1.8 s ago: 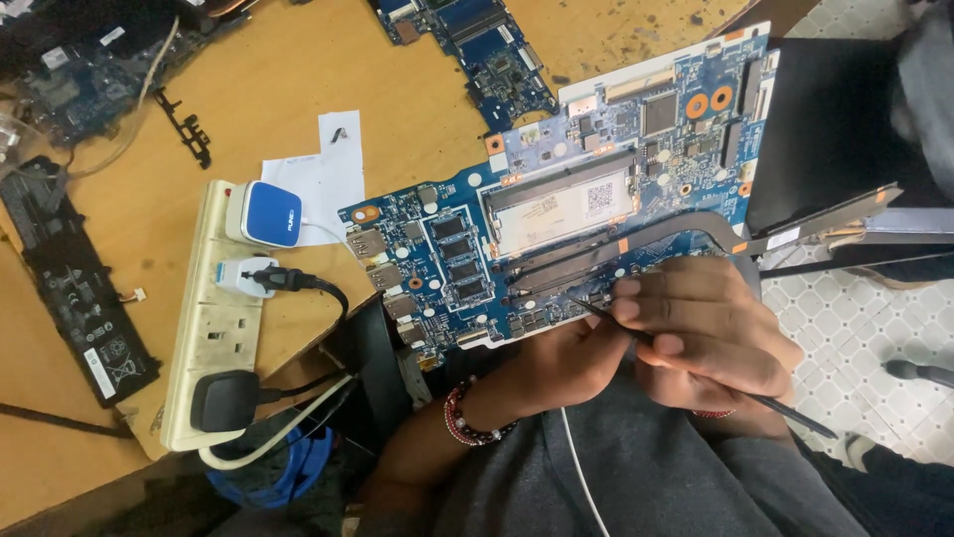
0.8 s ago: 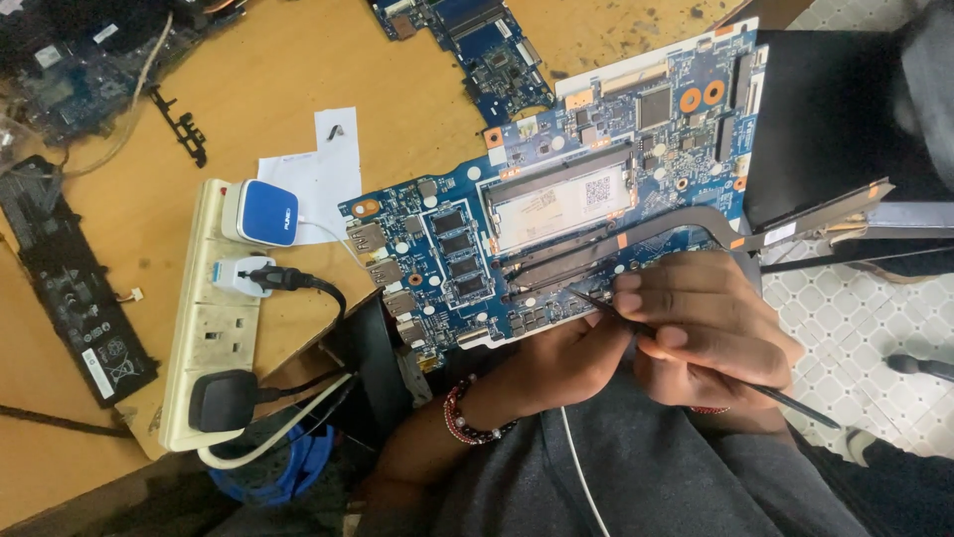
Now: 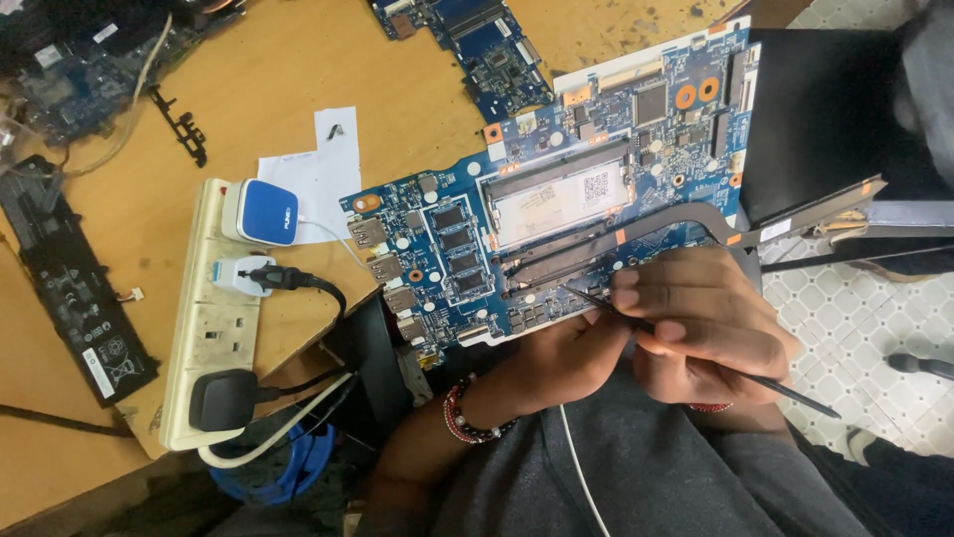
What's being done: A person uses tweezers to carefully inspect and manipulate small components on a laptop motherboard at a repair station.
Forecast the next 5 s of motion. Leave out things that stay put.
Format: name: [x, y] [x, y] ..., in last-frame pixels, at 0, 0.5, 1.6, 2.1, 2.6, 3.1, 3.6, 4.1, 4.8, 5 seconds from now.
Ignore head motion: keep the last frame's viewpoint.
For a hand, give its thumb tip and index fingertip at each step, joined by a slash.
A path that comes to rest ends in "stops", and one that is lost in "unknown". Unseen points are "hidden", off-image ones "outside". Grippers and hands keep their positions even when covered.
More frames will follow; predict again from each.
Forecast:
left hand: [624, 300]/[637, 315] [628, 299]/[642, 314] [626, 300]/[633, 320] [630, 300]/[647, 309] [630, 301]/[626, 329] [632, 301]/[636, 325] [631, 302]/[628, 329] [633, 301]/[630, 323] [645, 301]/[636, 330] [645, 300]/[643, 325]

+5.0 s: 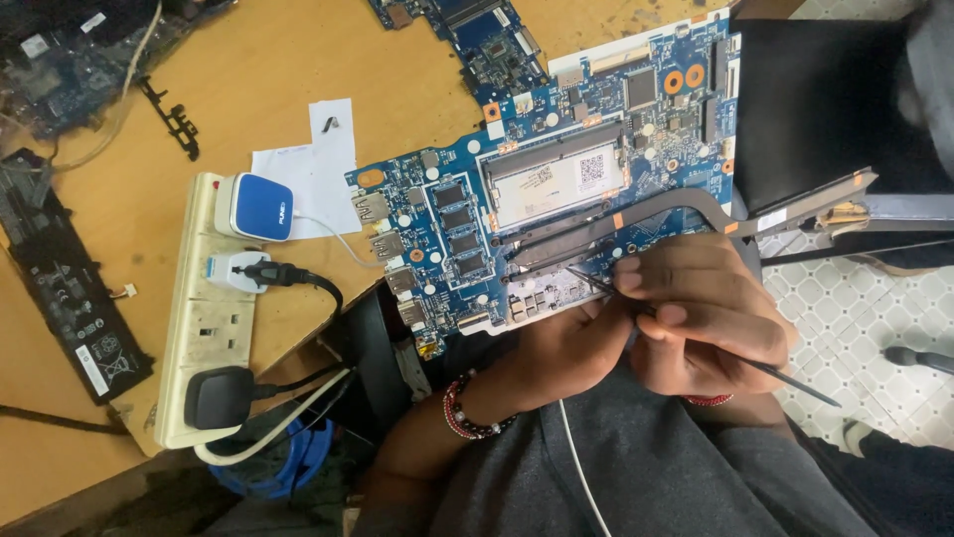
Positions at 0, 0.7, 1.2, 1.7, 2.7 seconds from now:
left hand: [638, 286]/[636, 312] [642, 290]/[649, 295] [639, 289]/[649, 302] [637, 291]/[649, 293] [639, 287]/[640, 299]
right hand: [652, 316]/[672, 317] [650, 314]/[664, 314] [651, 314]/[665, 317] [644, 324]/[653, 324] [651, 334]/[675, 328]

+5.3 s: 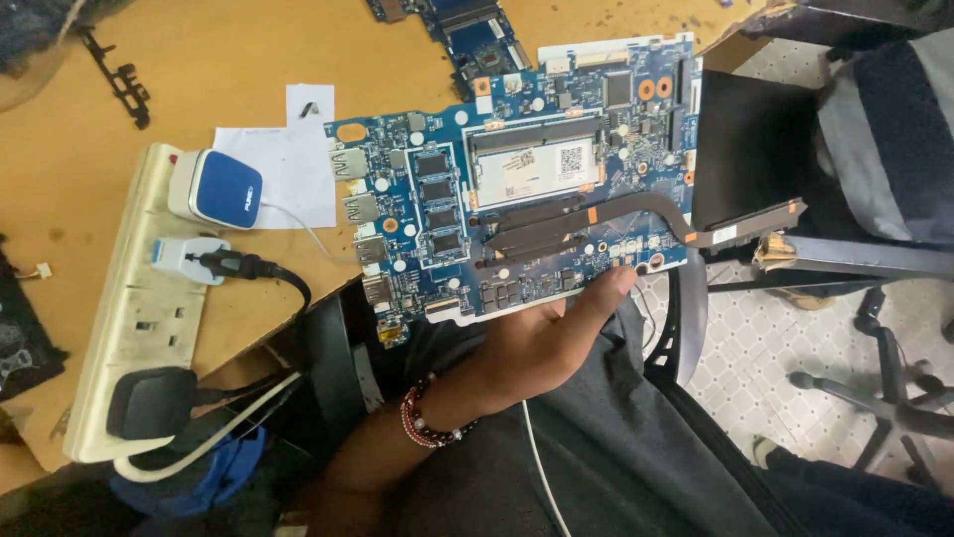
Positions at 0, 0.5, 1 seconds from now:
blue laptop motherboard with heat pipe: [534, 175] [553, 173] [554, 175]
left hand: [602, 316]/[617, 287] [596, 321]/[634, 288] [591, 324]/[637, 287]

